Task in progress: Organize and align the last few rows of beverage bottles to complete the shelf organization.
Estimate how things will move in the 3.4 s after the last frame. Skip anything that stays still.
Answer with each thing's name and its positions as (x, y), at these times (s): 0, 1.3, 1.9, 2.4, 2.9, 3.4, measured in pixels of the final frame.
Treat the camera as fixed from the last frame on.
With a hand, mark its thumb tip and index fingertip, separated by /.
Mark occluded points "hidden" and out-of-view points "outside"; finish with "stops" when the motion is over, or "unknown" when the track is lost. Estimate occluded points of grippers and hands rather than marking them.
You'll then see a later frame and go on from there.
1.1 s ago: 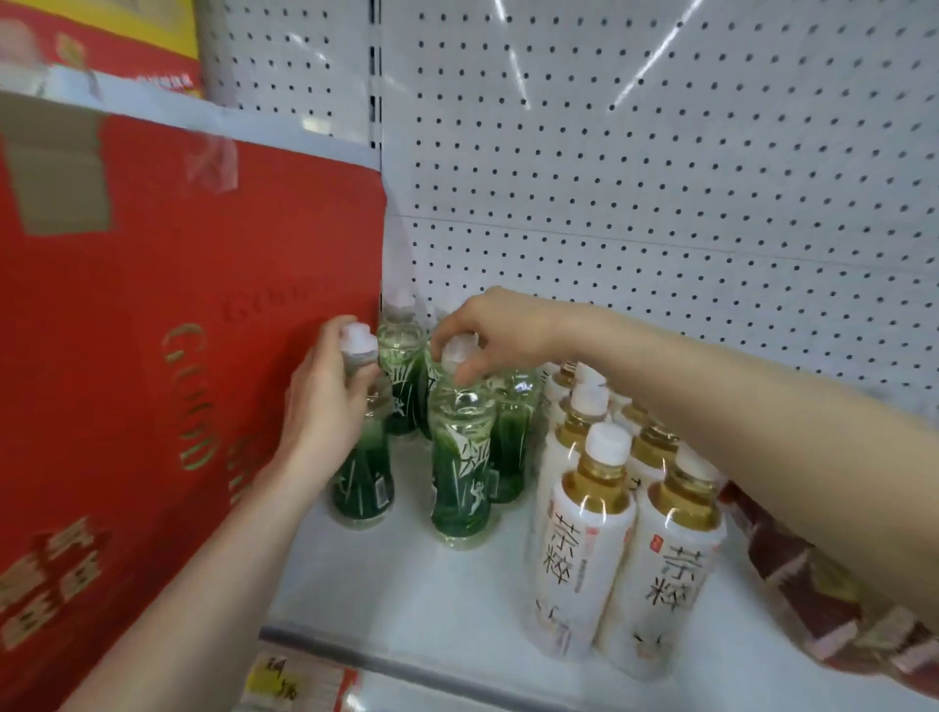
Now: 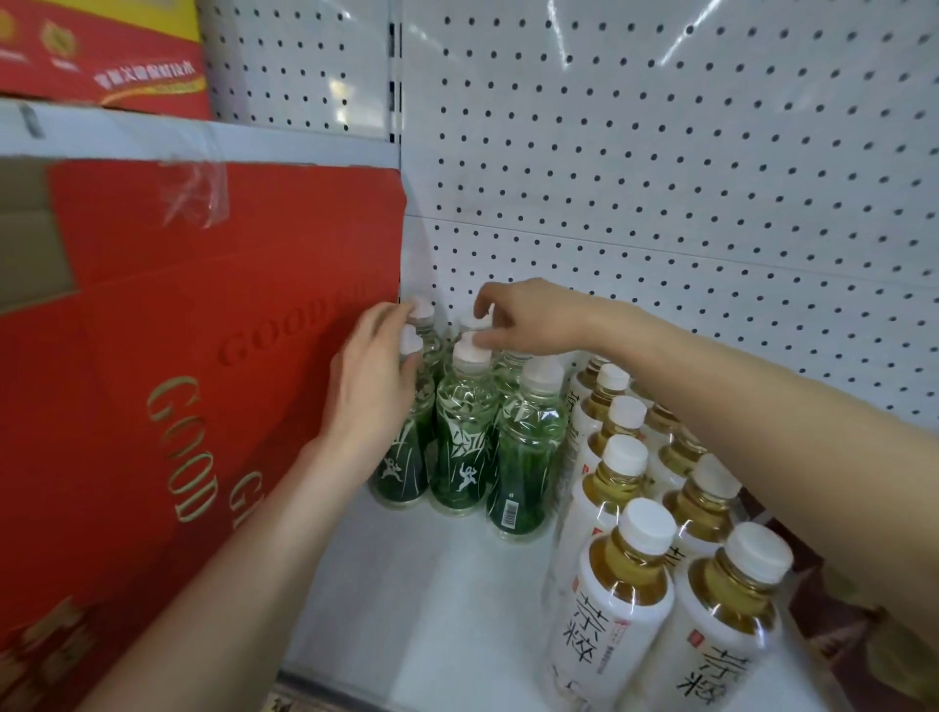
green drink bottle with white cap: (402, 433) (411, 403) stops
green drink bottle with white cap: (528, 452) (366, 467) (391, 472) (381, 479) (368, 529) (361, 516)
green drink bottle with white cap: (508, 379) (441, 483) (460, 488) (447, 501) (439, 503) (439, 503)
left hand: (411, 356)/(408, 304) (388, 388)/(375, 361) (413, 407)/(403, 350) (396, 403)/(390, 340) (404, 413)/(407, 351) (655, 570)/(655, 509)
right hand: (473, 341)/(479, 317) (428, 405)/(445, 372) (450, 403)/(448, 368) (436, 404)/(443, 374) (573, 348)/(565, 323) (717, 535)/(713, 532)

